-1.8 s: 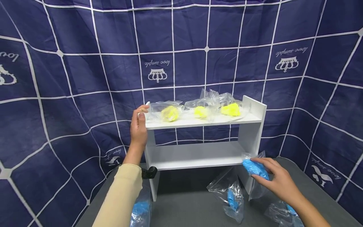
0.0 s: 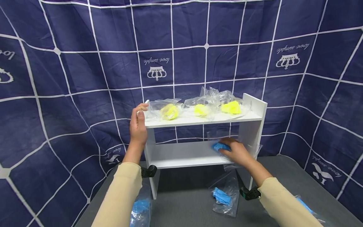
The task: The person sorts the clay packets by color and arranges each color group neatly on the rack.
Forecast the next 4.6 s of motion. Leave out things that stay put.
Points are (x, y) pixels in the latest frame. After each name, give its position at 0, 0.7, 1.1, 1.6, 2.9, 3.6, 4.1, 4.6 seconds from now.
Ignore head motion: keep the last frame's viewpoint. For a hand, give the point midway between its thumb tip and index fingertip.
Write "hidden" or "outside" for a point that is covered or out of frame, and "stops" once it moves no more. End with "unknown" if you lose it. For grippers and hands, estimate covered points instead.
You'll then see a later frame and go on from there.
blue clay packet in clear bag: (222, 197) (222, 197) (222, 197) (222, 197) (224, 199) (212, 192) (208, 174) (208, 151)
right hand: (218, 148) (221, 145) (217, 158) (216, 193) (220, 204) (207, 196) (203, 177) (205, 154)

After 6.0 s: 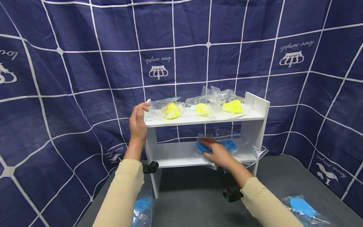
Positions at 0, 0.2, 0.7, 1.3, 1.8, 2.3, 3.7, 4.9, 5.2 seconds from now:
blue clay packet in large clear bag: (302, 206) (302, 206) (302, 206) (302, 206) (302, 206) (302, 206) (297, 211) (273, 188) (262, 176)
right hand: (198, 148) (198, 148) (198, 146) (225, 155) (268, 175) (290, 195) (293, 215) (271, 190) (259, 178)

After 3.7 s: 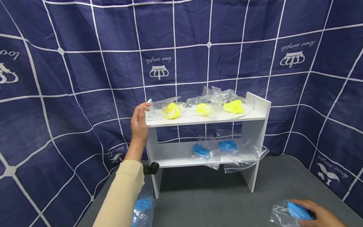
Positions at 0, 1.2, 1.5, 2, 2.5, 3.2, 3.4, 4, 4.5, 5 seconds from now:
blue clay packet in large clear bag: (299, 211) (275, 188) (264, 176) (243, 150) (223, 138) (214, 141) (214, 143) stops
right hand: (294, 215) (272, 190) (260, 178) (239, 151) (219, 139) (210, 142) (209, 143) (214, 136) (239, 121) (263, 98)

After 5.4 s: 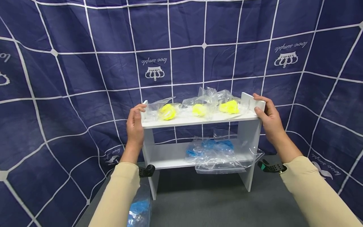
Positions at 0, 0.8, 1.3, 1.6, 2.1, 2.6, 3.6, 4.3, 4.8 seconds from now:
blue clay packet in clear bag: (140, 207) (140, 207) (140, 207) (140, 207) (139, 206) (139, 205) (134, 197) (145, 177) (167, 160)
left hand: (137, 112) (133, 118) (136, 161) (136, 187) (136, 209) (137, 210) (131, 201) (141, 180) (163, 164)

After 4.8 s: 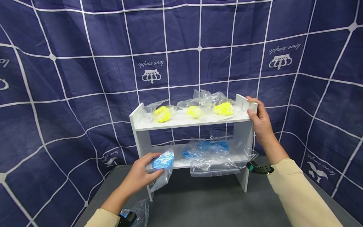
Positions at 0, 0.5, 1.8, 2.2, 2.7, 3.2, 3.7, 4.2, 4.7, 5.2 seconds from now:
blue clay packet in clear bag: (163, 161) (172, 152) (174, 155) stops
blue clay packet in clear bag: (124, 217) (124, 217) (124, 217) (124, 217) (124, 217) (125, 216) (125, 215) (126, 214) (131, 206) (146, 178)
left hand: (159, 165) (169, 154) (159, 153) (137, 179) (118, 212) (114, 223) (117, 226) (117, 226) (123, 214) (126, 194)

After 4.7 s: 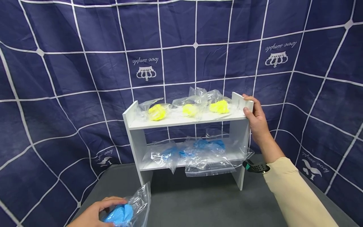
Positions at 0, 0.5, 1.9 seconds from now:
blue clay packet in clear bag: (120, 215) (122, 194) (173, 142)
left hand: (116, 216) (120, 196) (172, 143)

